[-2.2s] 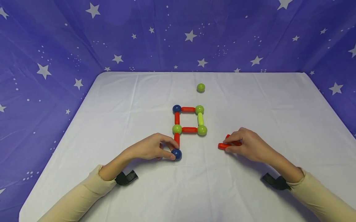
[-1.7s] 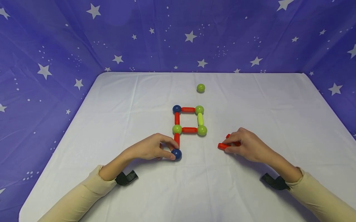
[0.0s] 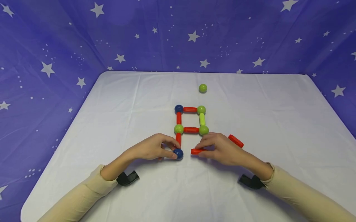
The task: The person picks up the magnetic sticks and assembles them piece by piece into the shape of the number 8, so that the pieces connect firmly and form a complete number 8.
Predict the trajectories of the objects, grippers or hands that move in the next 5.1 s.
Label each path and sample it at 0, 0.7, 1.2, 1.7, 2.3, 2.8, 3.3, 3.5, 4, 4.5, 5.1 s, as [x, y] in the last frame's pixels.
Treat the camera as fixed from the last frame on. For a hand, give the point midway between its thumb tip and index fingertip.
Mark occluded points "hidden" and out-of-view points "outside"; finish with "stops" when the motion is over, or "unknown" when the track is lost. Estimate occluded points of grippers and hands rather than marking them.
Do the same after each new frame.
red magnetic stick: [199, 152] [194, 154] [192, 155] stops
right hand: [196, 155] [190, 157] [188, 158] [189, 158] [189, 158] [190, 153] [205, 106] [207, 94] [204, 85] stops

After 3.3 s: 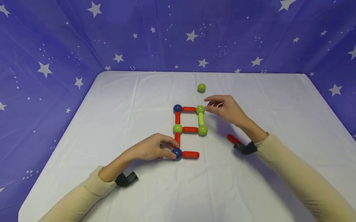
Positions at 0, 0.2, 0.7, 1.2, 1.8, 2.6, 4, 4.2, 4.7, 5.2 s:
green magnetic ball: [201, 88] [201, 88] [201, 88] [200, 87] [200, 84] [201, 87] [201, 134] [202, 140] [204, 147] [204, 153]
right hand: [204, 106] [205, 93] [203, 84] [201, 85] [200, 83] [201, 86] [201, 135] [202, 142] [204, 149] [204, 156]

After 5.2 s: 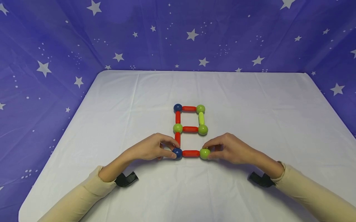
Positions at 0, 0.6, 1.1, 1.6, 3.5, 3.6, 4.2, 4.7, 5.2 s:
red magnetic stick: hidden hidden hidden hidden [236, 140] [235, 140] [229, 140] [218, 143] [210, 140]
right hand: [204, 156] [204, 157] [204, 156] [206, 154] [231, 140] [231, 139] [225, 137] [214, 141] [207, 137]

